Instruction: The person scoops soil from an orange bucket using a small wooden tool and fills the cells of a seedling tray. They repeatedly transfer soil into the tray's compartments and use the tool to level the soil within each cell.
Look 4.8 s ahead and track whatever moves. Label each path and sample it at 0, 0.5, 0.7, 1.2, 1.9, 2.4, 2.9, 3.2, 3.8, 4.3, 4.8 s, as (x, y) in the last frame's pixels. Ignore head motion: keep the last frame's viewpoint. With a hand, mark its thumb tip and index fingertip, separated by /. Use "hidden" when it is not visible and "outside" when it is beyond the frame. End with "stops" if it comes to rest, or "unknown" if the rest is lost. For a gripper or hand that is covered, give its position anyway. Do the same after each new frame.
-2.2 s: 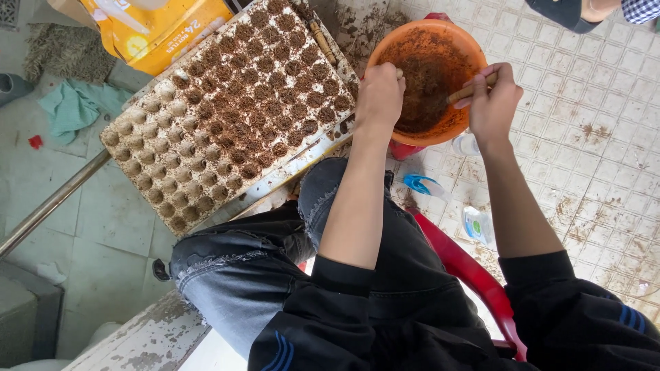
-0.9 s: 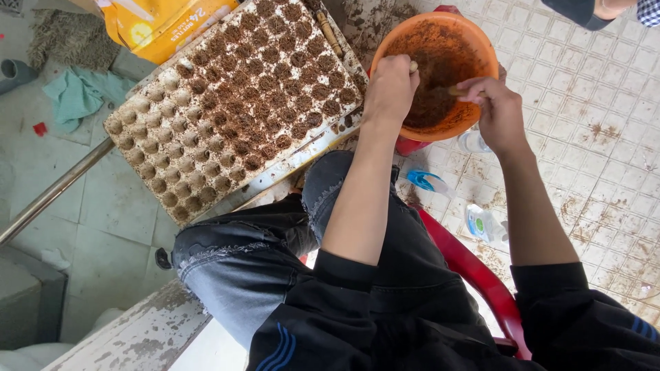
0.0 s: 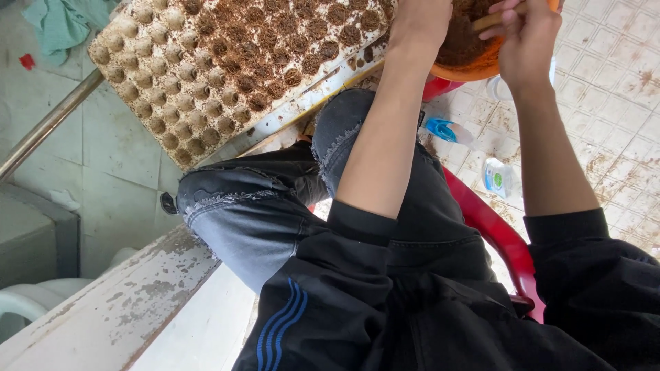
small pointed trowel with wooden handle: hidden hidden hidden outside outside outside outside outside (29, 6) outside outside
small flat shovel with wooden handle: (481, 24) (476, 20) (475, 26) (478, 27) (539, 6) (542, 1) outside outside outside outside outside
left hand: (433, 21)/(437, 24) (431, 18)/(435, 16) (427, 7)/(428, 8) outside outside outside outside (49, 2)/(80, 36) outside/(19, 10) outside outside
right hand: (516, 8)/(502, 12) (512, 4)/(500, 9) (513, 6)/(506, 5) (518, 12)/(513, 8) (583, 0)/(588, 1) (570, 14)/(581, 9) outside outside outside outside outside

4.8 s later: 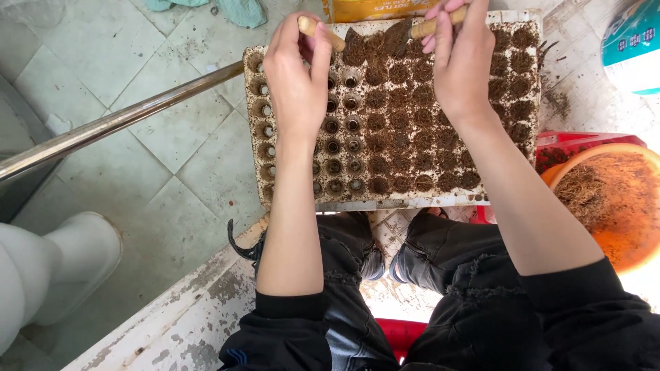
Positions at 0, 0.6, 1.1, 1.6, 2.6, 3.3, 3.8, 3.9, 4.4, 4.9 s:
small pointed trowel with wooden handle: (336, 41) (343, 39) (335, 41) (347, 38) (356, 46) (355, 39) (355, 37) (355, 37) (352, 33) (357, 39)
small flat shovel with wooden handle: (422, 30) (414, 36) (421, 34) (416, 33) (409, 41) (410, 44) (419, 44) (418, 43) (411, 38) (406, 42)
left hand: (321, 23)/(331, 36) (327, 21)/(330, 30) (316, 25)/(324, 34) (340, 30)/(343, 26) (352, 30)/(346, 25) (358, 35)/(361, 31) (350, 38)/(363, 39) (349, 34)/(362, 41) (352, 28)/(354, 23) (357, 45)/(366, 33)
right hand: (446, 8)/(442, 3) (444, 8)/(433, 15) (446, 11)/(439, 16) (431, 22)/(429, 24) (425, 30)/(417, 28) (432, 29)/(420, 27) (443, 24)/(432, 25) (442, 25)/(429, 29) (433, 31)/(420, 27) (429, 40)/(413, 35)

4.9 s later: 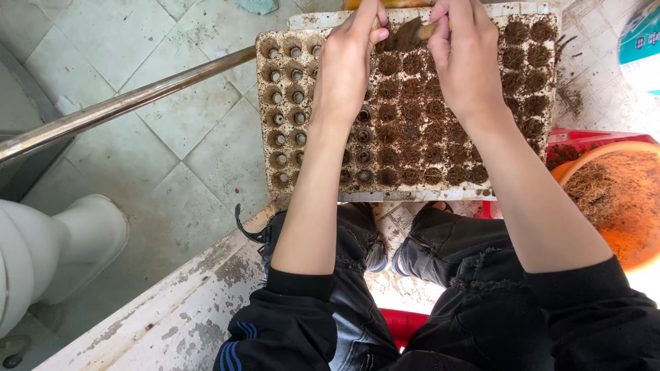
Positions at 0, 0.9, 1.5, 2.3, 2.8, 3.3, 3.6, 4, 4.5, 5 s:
small pointed trowel with wooden handle: (375, 27) (369, 21) (370, 32) (377, 54) (374, 62) (382, 78) (376, 80) (384, 100) (387, 119) (385, 126)
small flat shovel with wooden handle: (425, 32) (429, 25) (429, 37) (429, 59) (429, 63) (422, 83) (419, 84) (416, 103) (417, 119) (406, 125)
left hand: (375, 33)/(385, 21) (362, 18)/(374, 12) (365, 8)/(369, 8) (373, 25)/(377, 26) (376, 36)/(377, 34) (391, 47)/(386, 49) (384, 57)/(382, 52) (397, 76)/(391, 75) (406, 96)/(398, 100) (407, 108)/(404, 104)
right hand: (448, 31)/(432, 25) (452, 16)/(442, 21) (457, 22)/(446, 33) (447, 40)/(439, 45) (443, 45)/(437, 56) (433, 64)/(431, 71) (426, 71)/(426, 74) (427, 88)/(418, 96) (423, 97)/(419, 104) (402, 108)/(404, 117)

